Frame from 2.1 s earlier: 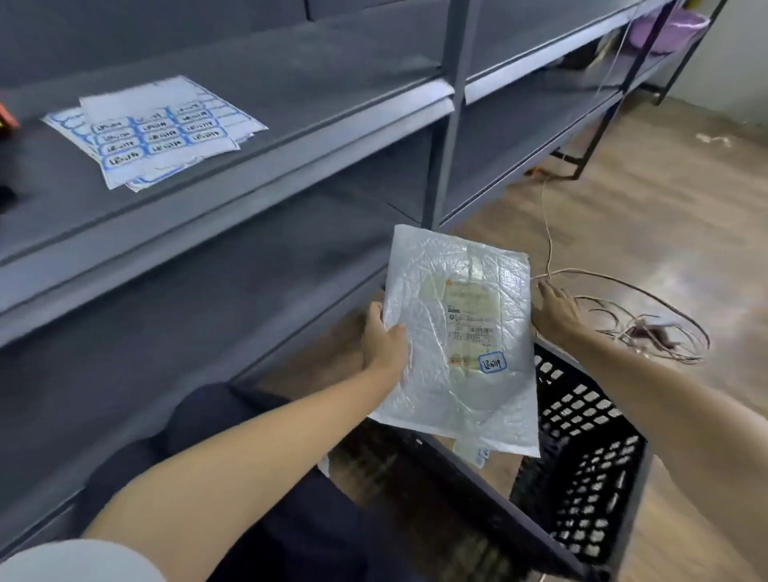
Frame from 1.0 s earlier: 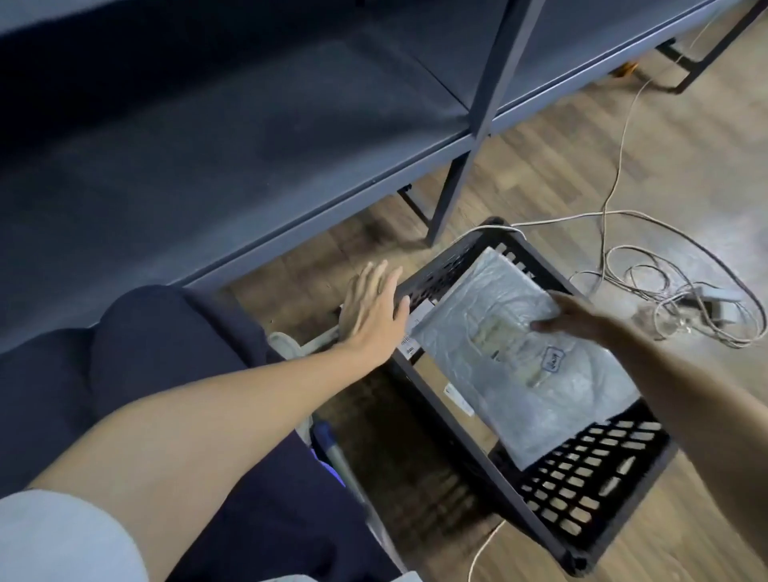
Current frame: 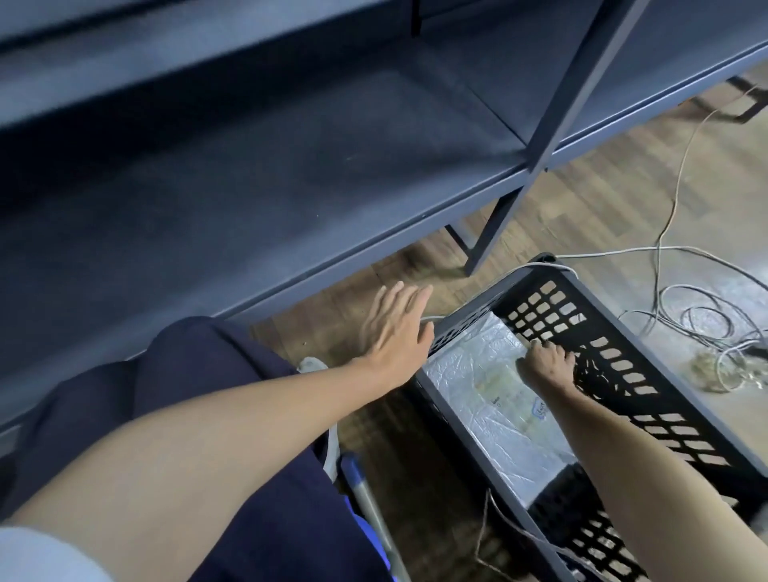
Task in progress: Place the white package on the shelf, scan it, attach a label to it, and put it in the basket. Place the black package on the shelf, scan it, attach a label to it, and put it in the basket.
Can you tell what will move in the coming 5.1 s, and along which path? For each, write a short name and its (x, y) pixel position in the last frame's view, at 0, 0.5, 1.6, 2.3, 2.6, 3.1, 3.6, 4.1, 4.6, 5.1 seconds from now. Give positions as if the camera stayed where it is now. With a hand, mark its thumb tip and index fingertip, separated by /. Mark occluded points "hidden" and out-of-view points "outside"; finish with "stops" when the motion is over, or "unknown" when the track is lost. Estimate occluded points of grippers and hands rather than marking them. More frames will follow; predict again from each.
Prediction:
left hand: (429, 313)/(428, 275) (515, 194)/(524, 115) unknown
right hand: (530, 361)/(534, 357) (629, 181)/(643, 187) unknown

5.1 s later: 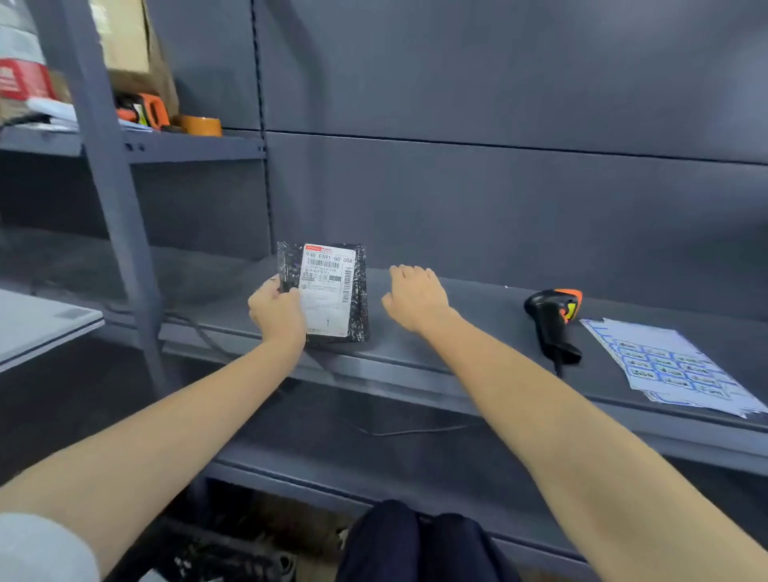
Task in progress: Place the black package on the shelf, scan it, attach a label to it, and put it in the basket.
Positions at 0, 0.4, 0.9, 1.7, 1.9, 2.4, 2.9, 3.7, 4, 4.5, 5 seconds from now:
black bubble package: (324, 292) (450, 298) (492, 305) (507, 304) (506, 303) (498, 307) (483, 326) stops
black and orange barcode scanner: (554, 319) (554, 319) (556, 318) (548, 324) (540, 327) (574, 311) (563, 316) (561, 304) stops
sheet of written blue labels: (678, 364) (678, 364) (678, 364) (678, 364) (678, 364) (678, 364) (678, 364) (678, 364) (692, 351) (512, 276) (472, 284)
small blue-bordered label sticker: hidden (713, 382) (713, 382) (713, 382) (713, 382) (713, 382) (713, 382) (713, 382) (731, 370) (546, 301) (507, 300)
left hand: (287, 305)/(299, 296) (417, 298)/(410, 283) (455, 306)/(451, 293) (474, 309)/(470, 294) (472, 307)/(466, 293) (465, 306)/(460, 294) (448, 318)/(443, 297) (439, 315)/(450, 298) (448, 307)/(455, 290) (520, 302)/(518, 287) (483, 307)/(478, 289)
right hand: (391, 290)/(396, 274) (524, 312)/(540, 297) (530, 325)/(547, 324) (520, 346)/(523, 346) (513, 352)/(515, 350) (544, 324)/(549, 328) (541, 337)/(560, 327) (676, 372)/(720, 379) (702, 366)/(711, 365) (521, 286)/(527, 281) (500, 316)/(495, 301)

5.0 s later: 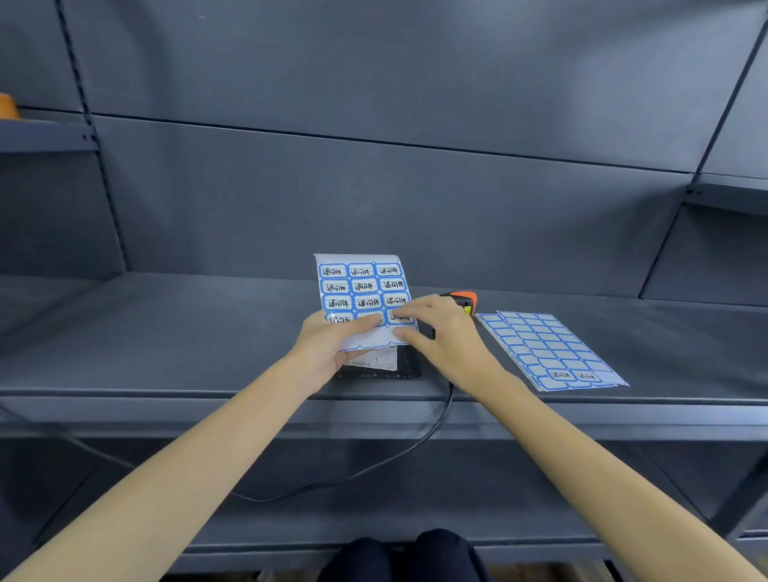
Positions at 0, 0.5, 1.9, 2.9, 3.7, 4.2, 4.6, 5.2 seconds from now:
black bubble package: (378, 362) (378, 362) (378, 362) (378, 362) (378, 362) (373, 333) (445, 323) (679, 480)
sheet of written blue labels: (364, 300) (365, 301) (331, 297) (324, 288) (545, 328) (546, 348) stops
small blue-bordered label sticker: (401, 317) (406, 321) (403, 295) (384, 353) (384, 353) (387, 343) (459, 333) (684, 511)
left hand: (380, 321)/(375, 300) (383, 322)/(375, 299) (352, 321)/(340, 297) (344, 309)/(334, 285) (344, 340)/(324, 326) (351, 323)/(320, 306) (417, 313)/(387, 290) (635, 459)/(630, 425)
right hand: (399, 329)/(393, 311) (396, 323)/(392, 315) (415, 300)/(407, 295) (400, 279)/(393, 291) (572, 341)/(572, 348) (568, 349)/(584, 342) (585, 349)/(600, 340) (767, 479)/outside

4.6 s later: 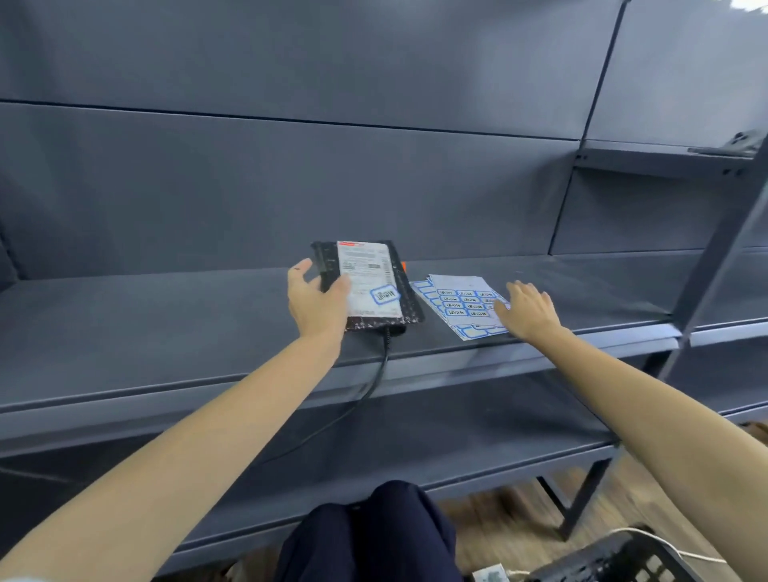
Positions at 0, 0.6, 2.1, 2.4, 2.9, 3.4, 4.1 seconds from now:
black bubble package: (366, 284) (564, 389) outside outside outside outside hidden
small blue-bordered label sticker: (384, 295) (575, 414) outside outside outside outside hidden
left hand: (344, 282)/(314, 264) (540, 382)/(535, 355) (556, 527)/(548, 501) (556, 541)/(551, 512) (547, 535)/(538, 510) (532, 491)/(515, 461) (338, 456)/(323, 432)
right hand: (499, 300)/(511, 291) (638, 381)/(651, 372) outside outside outside (588, 524)/(594, 524) (370, 443)/(383, 414)

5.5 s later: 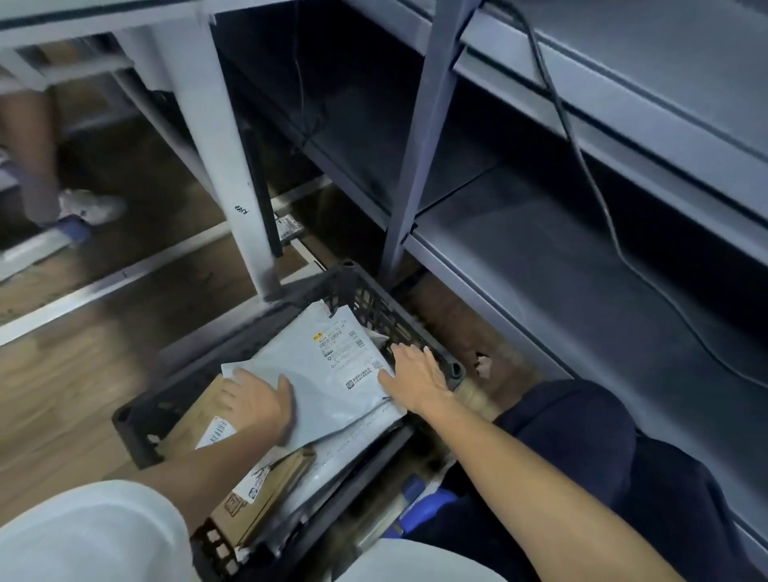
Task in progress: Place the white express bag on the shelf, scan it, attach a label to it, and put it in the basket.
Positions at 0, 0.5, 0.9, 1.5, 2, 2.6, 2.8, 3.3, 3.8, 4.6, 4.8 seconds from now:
white express bag: (314, 374) (316, 377) (328, 375) (321, 321) (437, 131) outside outside outside outside hidden hidden
left hand: (282, 377)/(244, 382) (270, 370)/(260, 373) (292, 379)/(278, 357) (276, 319)/(269, 286) (358, 130)/(346, 65) outside outside outside outside outside outside
right hand: (381, 366)/(395, 342) (385, 362)/(400, 338) (395, 350)/(408, 327) (425, 265)/(435, 249) (748, 10)/outside outside outside outside outside outside unknown

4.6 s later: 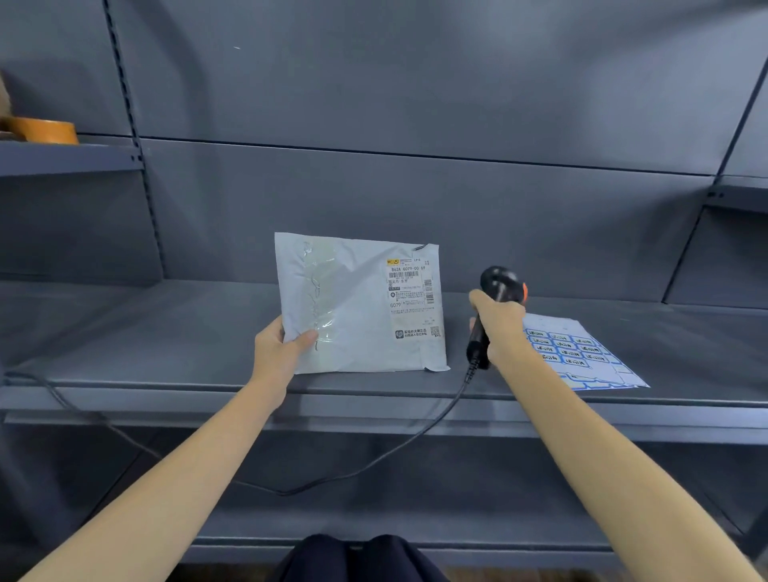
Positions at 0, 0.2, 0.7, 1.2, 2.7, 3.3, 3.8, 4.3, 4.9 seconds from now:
white express bag: (360, 305) (357, 304) (358, 306) (360, 306) (321, 342) stops
black and orange barcode scanner: (494, 307) (463, 314) (433, 325) (466, 319) (469, 334) stops
sheet of written blue labels: (569, 346) (569, 346) (569, 346) (569, 346) (569, 346) (523, 286) (404, 320) (396, 323) (387, 327)
small blue-bordered label sticker: hidden hidden hidden hidden hidden (518, 304) (411, 328) stops
left hand: (315, 332)/(313, 315) (314, 332)/(311, 315) (316, 334)/(313, 317) (316, 334)/(312, 318) (368, 356)/(338, 319) (374, 313)/(348, 296) (394, 325)/(399, 305) (396, 337)/(401, 311) (393, 341)/(393, 318)
right hand: (469, 297)/(487, 304) (445, 320)/(452, 319) (414, 342)/(415, 337) (442, 323)/(446, 323) (564, 355)/(597, 358) (529, 291)/(539, 282) (427, 300)/(448, 268) (411, 332)/(407, 323) (418, 325)/(412, 329)

